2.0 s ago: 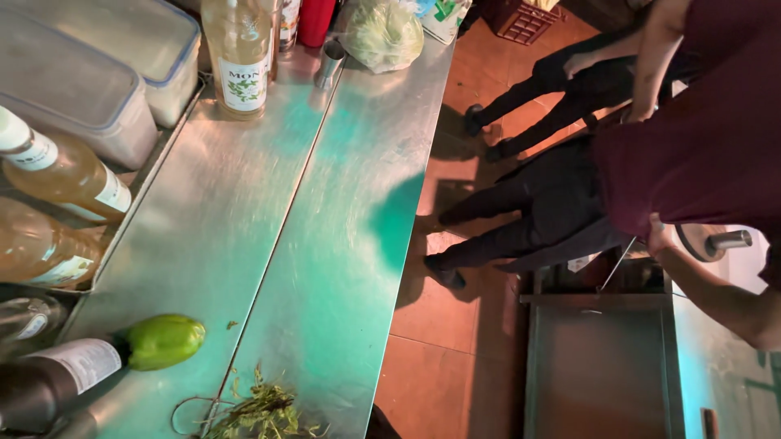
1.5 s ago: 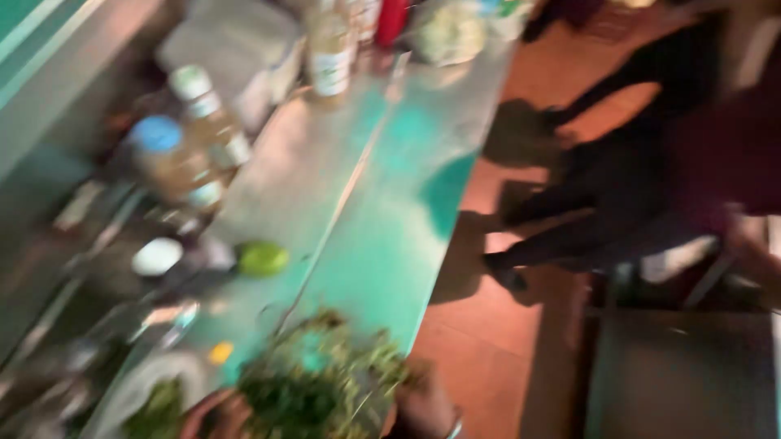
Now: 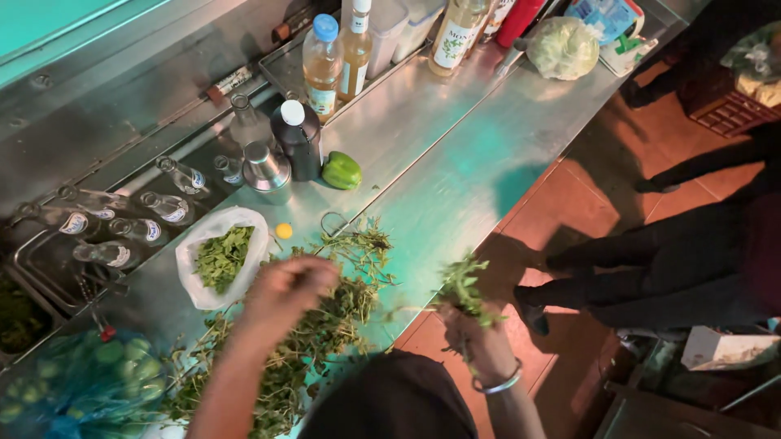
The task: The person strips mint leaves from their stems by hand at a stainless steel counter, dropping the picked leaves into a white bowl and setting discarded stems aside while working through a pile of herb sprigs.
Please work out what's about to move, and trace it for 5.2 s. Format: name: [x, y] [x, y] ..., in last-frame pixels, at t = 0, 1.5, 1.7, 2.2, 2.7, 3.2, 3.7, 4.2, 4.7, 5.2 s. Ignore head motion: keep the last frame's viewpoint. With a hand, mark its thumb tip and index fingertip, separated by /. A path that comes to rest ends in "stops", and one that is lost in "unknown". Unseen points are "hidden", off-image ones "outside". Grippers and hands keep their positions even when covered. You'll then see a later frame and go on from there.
leafy mint sprig bunch: [465, 290] [391, 316] [411, 319] [383, 326] [358, 333] [404, 309] [351, 306] [373, 273] [373, 276] [372, 251]
left hand: [341, 291]/[347, 286] [340, 297]/[342, 291] [336, 301]/[339, 294] [320, 321]/[326, 301] [352, 328]/[342, 304] [239, 284]/[247, 276] [314, 330]/[331, 325] [317, 326]/[333, 325] [309, 303]/[324, 290] [280, 292]/[280, 278]
right hand: [441, 316]/[435, 315] [385, 325]/[380, 286] [382, 314]/[389, 282] [383, 316]/[394, 270] [375, 328]/[360, 284] [396, 313]/[392, 264] [353, 300]/[335, 290] [364, 285]/[365, 288] [358, 290]/[360, 292] [365, 281]/[363, 276]

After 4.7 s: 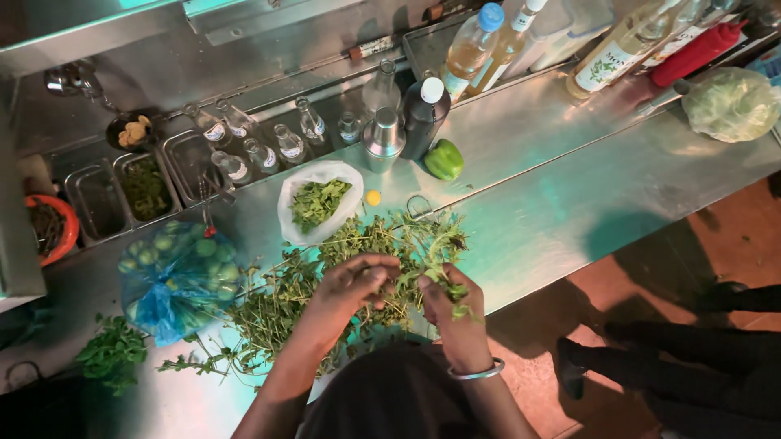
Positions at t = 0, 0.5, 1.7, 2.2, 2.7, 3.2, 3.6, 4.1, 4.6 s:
leafy mint sprig bunch: [442, 271] [443, 248] [446, 303] [425, 297] [454, 297] [459, 303] [444, 298] [425, 277] [406, 263]
left hand: [379, 273]/[393, 267] [349, 254]/[352, 242] [378, 261]/[376, 253] [398, 278]/[396, 263] [382, 270]/[388, 268] [351, 244]/[360, 236] [339, 225]/[344, 221] [388, 271]/[389, 253] [388, 285]/[391, 272]
right hand: [424, 278]/[425, 281] [429, 273]/[426, 268] [419, 300]/[430, 249] [416, 302]/[426, 252] [438, 289]/[426, 258] [444, 297]/[431, 262] [424, 295]/[411, 261] [489, 258]/[420, 231] [443, 254]/[412, 231]

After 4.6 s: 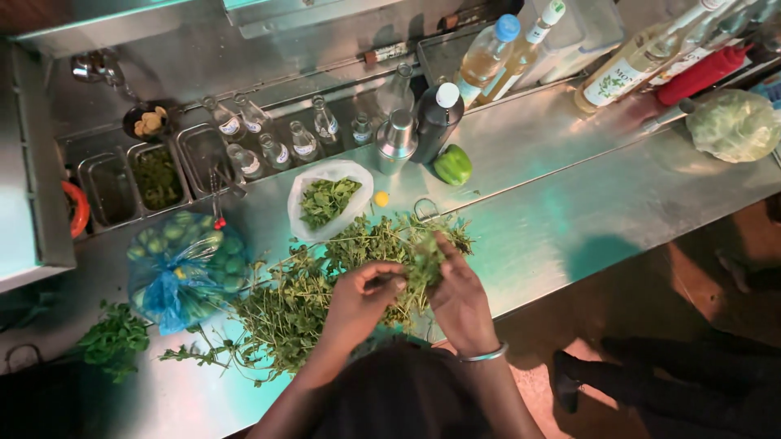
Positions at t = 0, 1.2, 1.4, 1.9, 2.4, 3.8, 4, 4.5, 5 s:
leafy mint sprig bunch: [423, 265] [426, 284] [422, 287] hidden hidden hidden hidden hidden hidden
long leafy mint sprig: hidden hidden hidden hidden hidden hidden hidden [351, 282] [386, 271]
left hand: [403, 285]/[406, 272] [408, 283]/[404, 268] [411, 284]/[412, 269] [377, 284]/[387, 277] [389, 276]/[395, 276] [266, 351]/[265, 344] [284, 350]/[276, 333] [320, 298]/[312, 292] [364, 279]/[369, 270]
right hand: [462, 258]/[431, 233] [437, 282]/[429, 281] [436, 286]/[430, 290] [442, 285]/[438, 281] [427, 285]/[424, 282] [413, 307]/[410, 315] [443, 262]/[436, 270] [429, 298]/[421, 295] [420, 282]/[408, 264]

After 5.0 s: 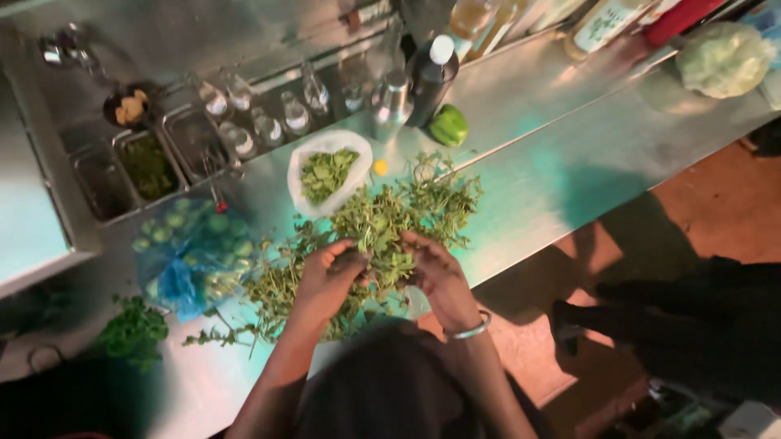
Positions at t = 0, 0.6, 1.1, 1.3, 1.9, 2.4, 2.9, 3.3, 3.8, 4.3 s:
long leafy mint sprig: [384, 244] [379, 226] [392, 214] [424, 216] [412, 228] [430, 248] [409, 269] [413, 250] [407, 253] [399, 250]
left hand: [364, 254]/[367, 245] [361, 242]/[365, 239] [316, 244]/[310, 235] [335, 249]/[324, 239] [398, 235]/[383, 217] [353, 224]/[361, 211] [394, 266]/[402, 252] [350, 232]/[356, 224] [399, 254]/[397, 242] [386, 253]/[384, 237]
right hand: [420, 251]/[406, 235] [411, 254]/[396, 257] [425, 248]/[420, 248] [427, 245]/[422, 244] [432, 256]/[424, 251] [444, 254]/[432, 236] [430, 276]/[418, 269] [428, 260]/[424, 244] [413, 265]/[412, 243] [413, 262]/[412, 239]

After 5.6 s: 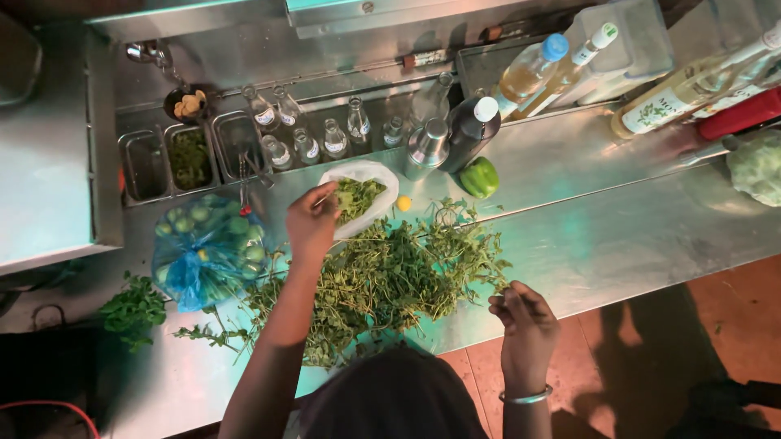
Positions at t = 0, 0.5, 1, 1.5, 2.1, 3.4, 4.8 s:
small mint sprig: hidden hidden hidden [312, 357] [377, 327] hidden hidden
left hand: [338, 199]/[334, 184] [307, 310]/[306, 302] [310, 373]/[297, 367] [303, 365]/[294, 353] [371, 332]/[371, 305] [316, 341]/[314, 333] [359, 335]/[359, 322]
right hand: [512, 293]/[512, 283] [462, 309]/[469, 294] [426, 349]/[426, 334] [416, 356]/[412, 339] [391, 333]/[383, 323] [421, 324]/[430, 287] [432, 316]/[429, 319]

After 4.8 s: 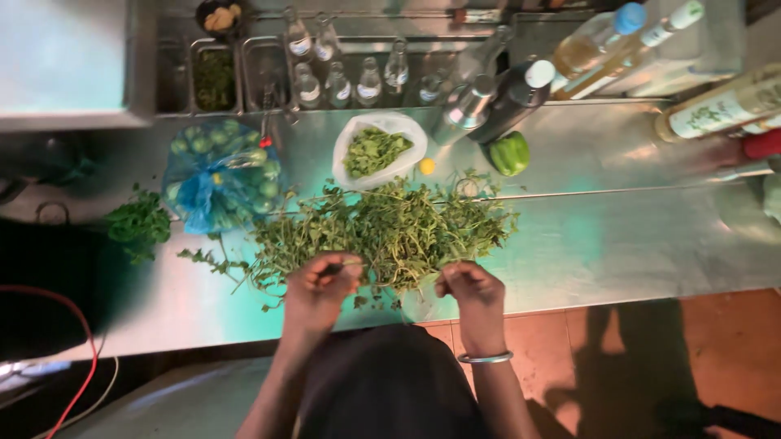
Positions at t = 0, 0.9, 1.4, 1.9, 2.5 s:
thin mint stem: [409, 273] [440, 265] [510, 244] hidden hidden
left hand: [367, 279]/[368, 267] [424, 251]/[425, 248] [349, 141]/[336, 124] [388, 214]/[386, 186] [414, 232]/[399, 238]
right hand: [442, 273]/[438, 275] [452, 272]/[445, 271] [500, 246]/[495, 242] [467, 247]/[472, 233] [445, 216]/[437, 200]

